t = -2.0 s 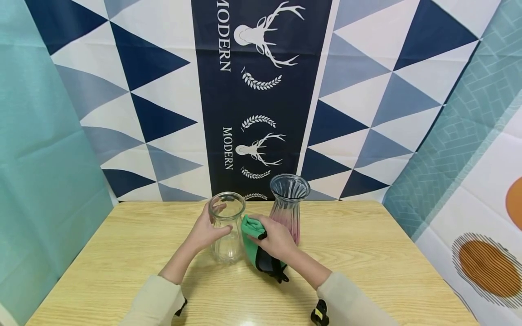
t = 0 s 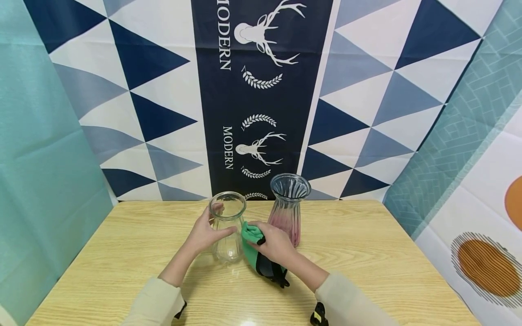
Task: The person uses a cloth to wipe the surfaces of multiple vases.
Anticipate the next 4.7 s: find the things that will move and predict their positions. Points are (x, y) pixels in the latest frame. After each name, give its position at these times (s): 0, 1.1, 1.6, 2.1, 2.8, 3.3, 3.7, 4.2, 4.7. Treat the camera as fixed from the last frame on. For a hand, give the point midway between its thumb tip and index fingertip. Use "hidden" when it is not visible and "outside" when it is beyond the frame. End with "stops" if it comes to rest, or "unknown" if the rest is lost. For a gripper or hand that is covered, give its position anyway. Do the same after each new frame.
green and black cloth: (259, 255) (258, 247) (260, 256) (259, 248) (261, 257) (262, 244) (260, 243) (262, 257) (260, 246)
right hand: (256, 233) (256, 224) (257, 233) (257, 225) (259, 235) (260, 221) (257, 221) (259, 237) (259, 223)

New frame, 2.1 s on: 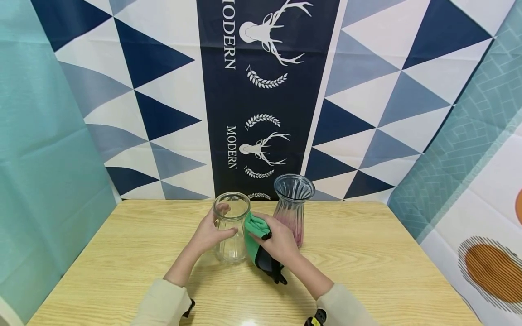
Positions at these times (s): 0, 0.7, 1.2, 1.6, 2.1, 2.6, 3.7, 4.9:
right hand: (260, 225) (262, 236) (263, 222) (260, 222) (262, 238) (262, 224) (262, 229) (263, 229)

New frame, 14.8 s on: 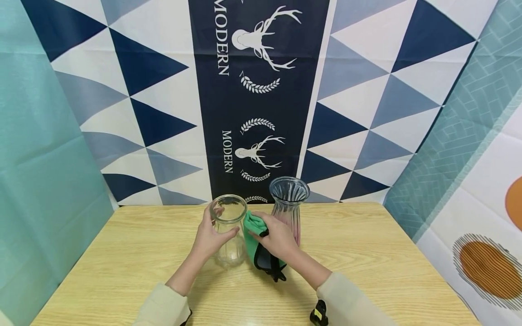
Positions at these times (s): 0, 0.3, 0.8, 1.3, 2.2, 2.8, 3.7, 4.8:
green and black cloth: (260, 247) (259, 248) (263, 261) (258, 252) (259, 257) (256, 253) (256, 248) (255, 248)
right hand: (258, 223) (256, 225) (259, 241) (257, 230) (257, 235) (255, 231) (254, 225) (254, 225)

